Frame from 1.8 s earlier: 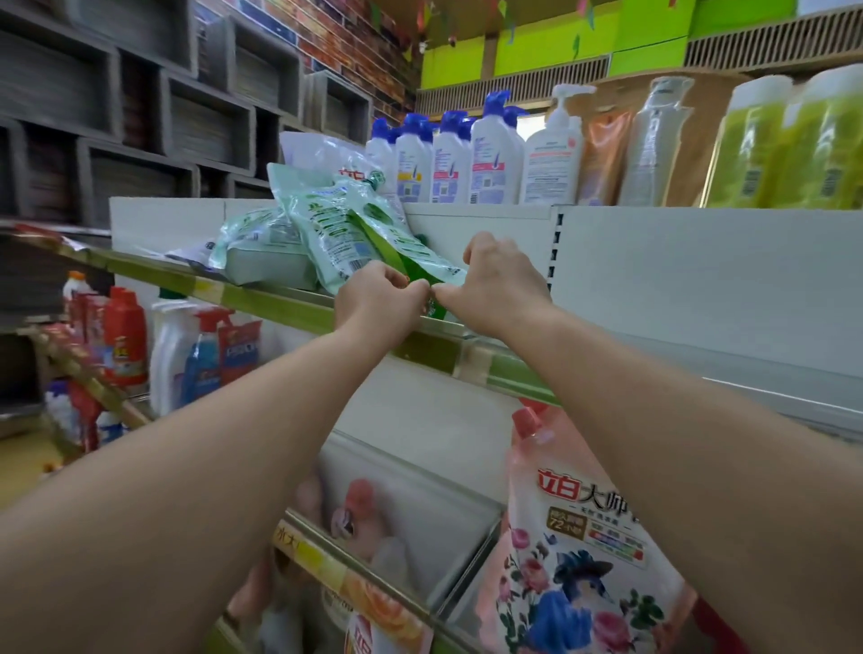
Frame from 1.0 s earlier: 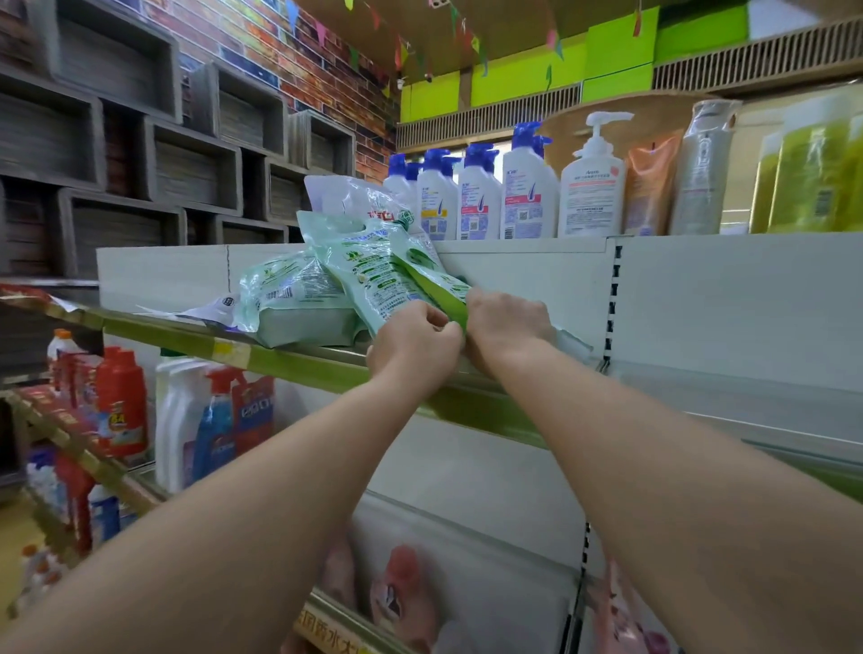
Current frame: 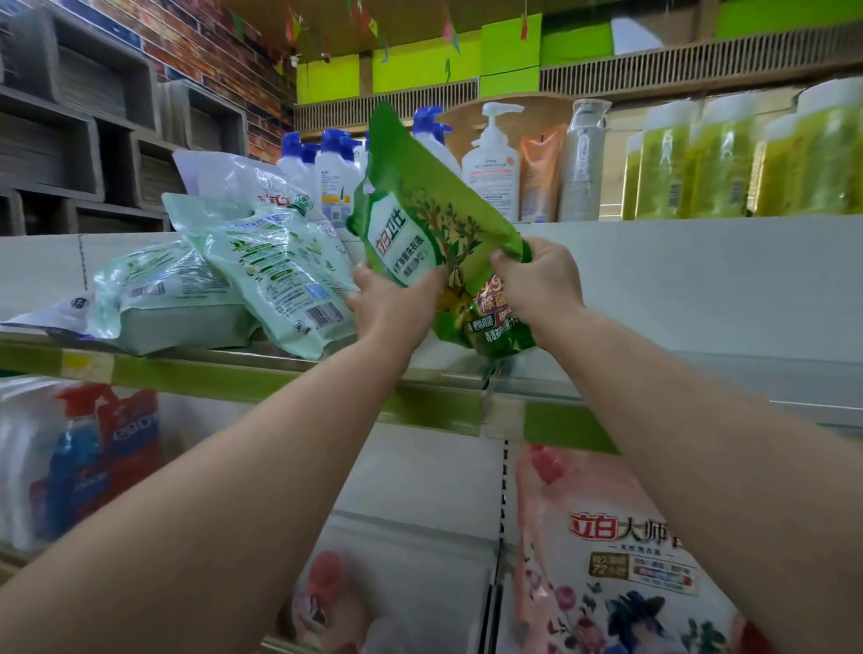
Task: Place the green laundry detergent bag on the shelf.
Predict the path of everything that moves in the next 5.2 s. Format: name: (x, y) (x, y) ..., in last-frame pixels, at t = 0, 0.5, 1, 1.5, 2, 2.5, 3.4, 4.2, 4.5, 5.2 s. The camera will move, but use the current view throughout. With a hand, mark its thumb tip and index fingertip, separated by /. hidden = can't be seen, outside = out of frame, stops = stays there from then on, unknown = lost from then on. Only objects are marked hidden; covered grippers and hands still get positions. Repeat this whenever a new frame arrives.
green detergent pouch with deer print: (438, 243) (539, 217) (555, 226) (578, 232) (617, 226) (624, 226) (702, 217) outside outside outside
left hand: (443, 264)/(367, 261) (543, 244)/(467, 273) (556, 250)/(490, 275) (578, 245)/(487, 268) (621, 244)/(519, 261) (638, 280)/(533, 267) (723, 261)/(579, 257) outside outside outside
right hand: (490, 246)/(488, 265) (596, 240)/(591, 245) (615, 245)/(615, 260) (636, 216)/(664, 254) (638, 235)/(700, 260) (659, 239)/(706, 261) (768, 224)/(829, 250) outside outside outside

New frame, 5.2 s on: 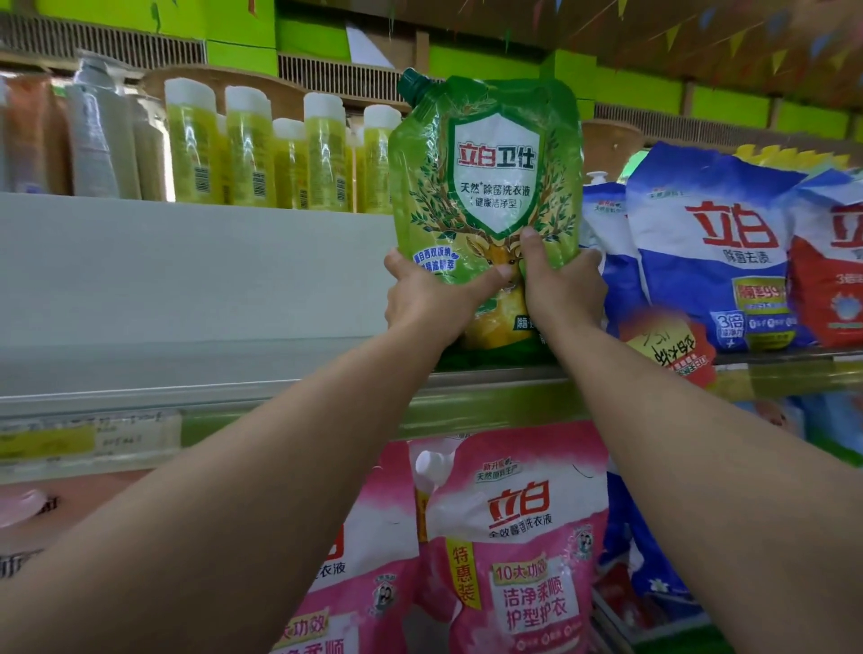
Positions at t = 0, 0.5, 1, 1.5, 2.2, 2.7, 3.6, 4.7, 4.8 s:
green detergent pouch with deer print: (488, 222) (497, 214) (500, 209) (497, 214) (504, 227) (504, 221) (504, 229) (508, 222) (508, 222)
left hand: (506, 257)/(393, 246) (518, 274)/(394, 244) (516, 276)/(378, 228) (517, 315)/(397, 235) (519, 313)/(409, 239) (525, 308)/(405, 237) (522, 285)/(420, 189) (518, 261)/(421, 190) (525, 275)/(420, 199)
right hand: (533, 224)/(580, 244) (537, 226)/(584, 247) (534, 237)/(593, 214) (532, 243)/(581, 228) (552, 247)/(593, 228) (516, 234)/(571, 206) (591, 186)/(571, 224) (555, 235)/(607, 238) (540, 244)/(603, 240)

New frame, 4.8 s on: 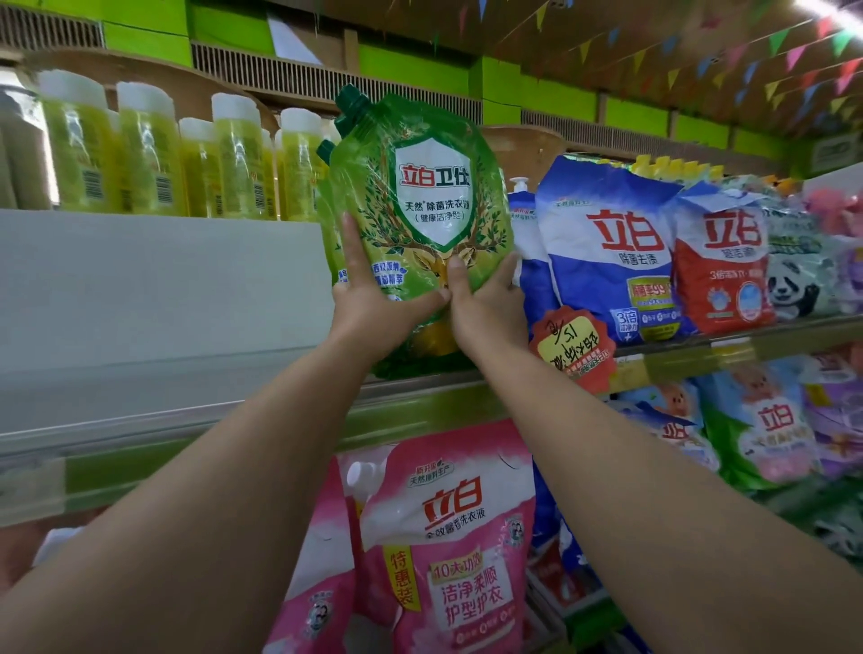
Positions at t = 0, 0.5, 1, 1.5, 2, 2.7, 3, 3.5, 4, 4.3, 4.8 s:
left hand: (444, 284)/(338, 210) (398, 255)/(354, 216) (178, 281)/(188, 301) outside outside unknown
right hand: (457, 253)/(516, 247) (422, 251)/(427, 241) (210, 276)/(213, 285) outside unknown

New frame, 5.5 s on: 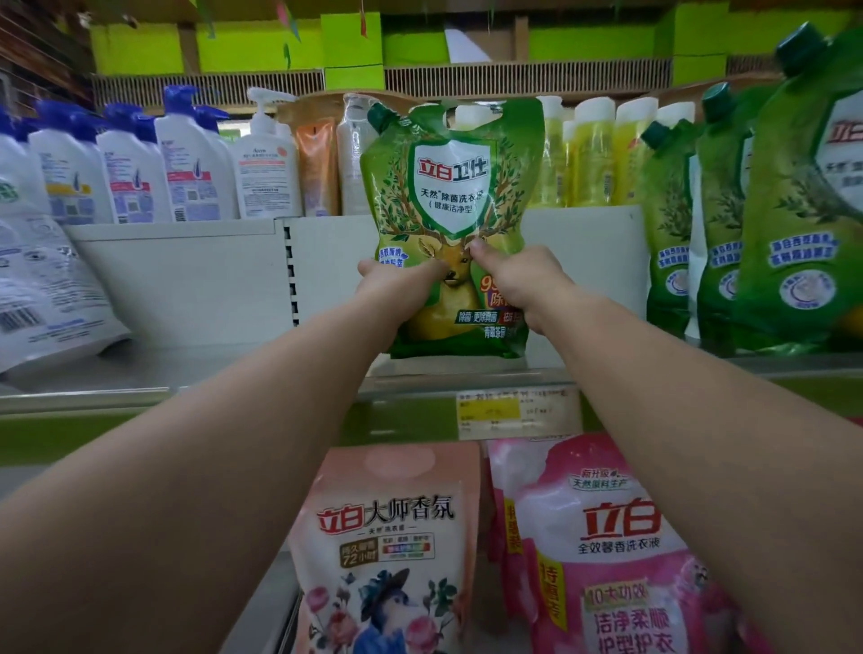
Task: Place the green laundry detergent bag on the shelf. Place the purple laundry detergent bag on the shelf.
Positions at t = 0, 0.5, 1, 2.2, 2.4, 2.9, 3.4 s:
green detergent pouch with deer print: (453, 229) (506, 233) (538, 235) stops
left hand: (442, 254)/(376, 267) (515, 270)/(467, 283) (534, 276)/(498, 268) (527, 273)/(478, 276) (520, 269)/(485, 284) (432, 279)/(413, 295) (170, 293)/(157, 305)
right hand: (464, 230)/(490, 261) (528, 238)/(556, 260) (548, 248)/(573, 268) (572, 255)/(565, 251) (541, 259)/(540, 259) (438, 281)/(447, 280) (216, 306)/(229, 301)

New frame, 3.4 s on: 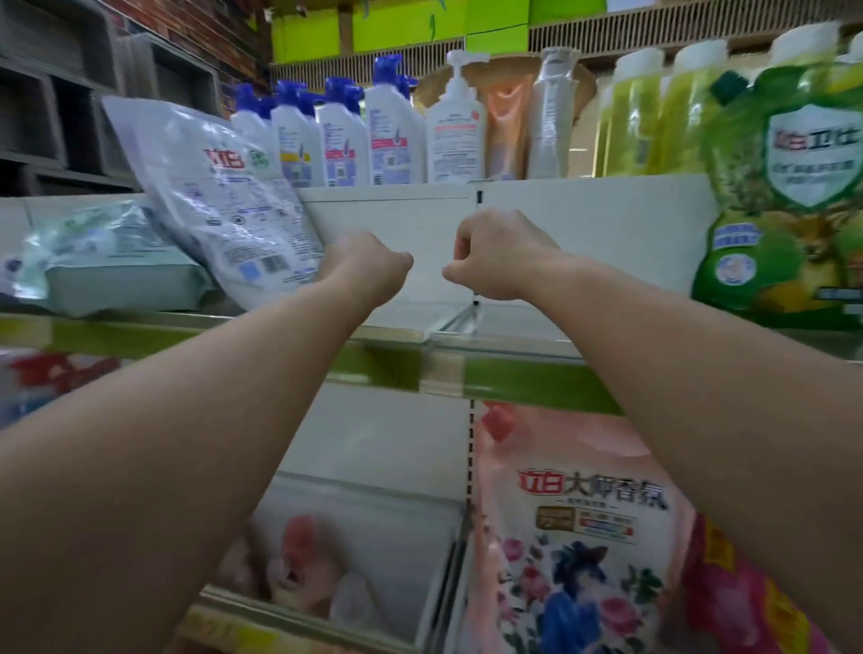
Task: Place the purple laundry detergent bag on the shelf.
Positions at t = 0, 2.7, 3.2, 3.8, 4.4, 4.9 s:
purple and white detergent pouch: (229, 205) (416, 187) (487, 190) (534, 194) (564, 202) (561, 201)
left hand: (401, 248)/(383, 259) (432, 169)/(427, 177) (461, 255)/(441, 268) (524, 271)/(483, 262) (557, 268)/(521, 248) (548, 273)/(523, 257)
right hand: (444, 262)/(454, 257) (439, 232)/(443, 238) (516, 235)/(524, 251) (592, 205)/(599, 239) (622, 216)/(628, 227) (635, 182)/(632, 202)

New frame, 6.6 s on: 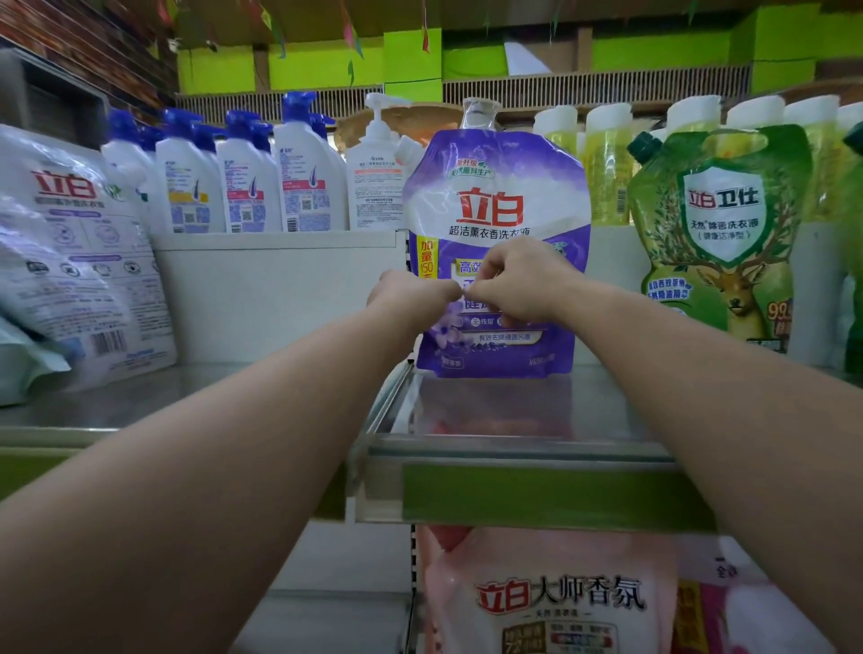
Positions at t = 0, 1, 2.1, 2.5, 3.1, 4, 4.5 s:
purple and white detergent pouch: (81, 259) (81, 259) (106, 256) (119, 255) (155, 246) (261, 231) (296, 225)
left hand: (457, 285)/(431, 292) (47, 297)/(52, 304) (19, 226)/outside (29, 216)/outside (56, 198)/(49, 197) (242, 179)/(215, 178) (321, 159)/(297, 178)
right hand: (464, 284)/(479, 294) (98, 345)/(125, 353) (114, 350)/(133, 352) (109, 353)/(125, 359) (107, 335)/(133, 339) (217, 278)/(286, 239) (301, 275)/(309, 280)

